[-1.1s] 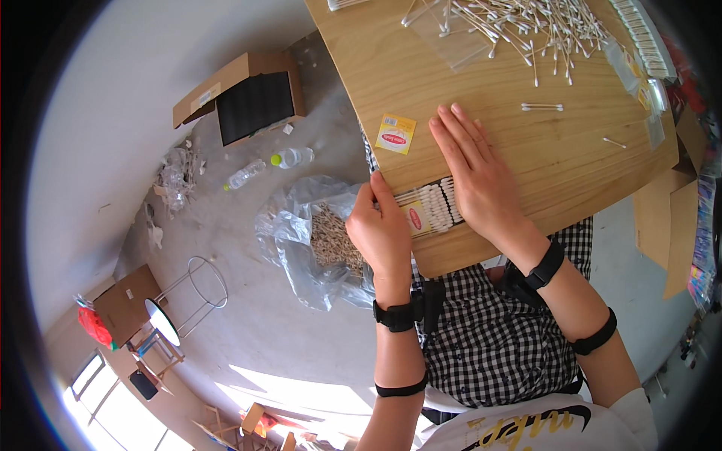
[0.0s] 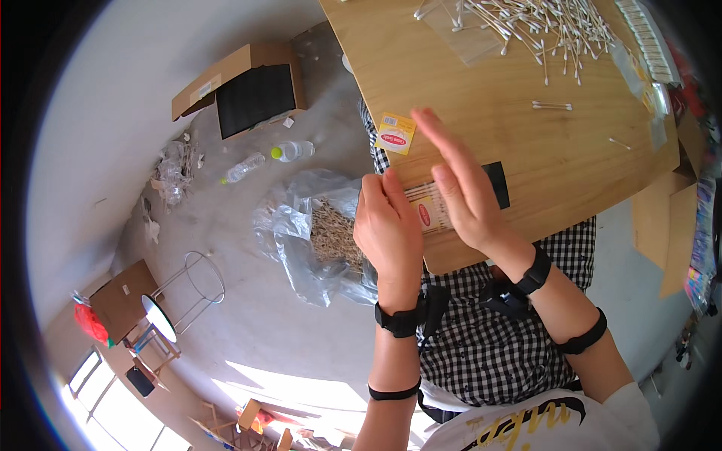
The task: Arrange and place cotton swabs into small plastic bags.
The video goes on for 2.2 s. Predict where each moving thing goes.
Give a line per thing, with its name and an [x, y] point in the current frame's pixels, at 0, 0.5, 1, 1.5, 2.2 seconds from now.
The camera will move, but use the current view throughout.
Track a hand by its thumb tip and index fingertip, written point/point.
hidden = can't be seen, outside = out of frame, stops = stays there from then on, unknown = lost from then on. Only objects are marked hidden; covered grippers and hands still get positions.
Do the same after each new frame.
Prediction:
small plastic bag filled with cotton swabs: [429, 210] [429, 209] [417, 212] [408, 210] [470, 252]
empty small plastic bag with yellow label: [396, 133] [396, 133] [393, 125] [456, 67] [456, 67]
left hand: [395, 176]/[390, 187] [429, 236]/[419, 185] [430, 220]/[406, 181] [416, 211]/[387, 190] [471, 253]/[465, 237]
right hand: [430, 170]/[419, 116] [471, 187]/[449, 134] [414, 165]/[380, 144] [501, 150]/[480, 115] [520, 245]/[468, 216]

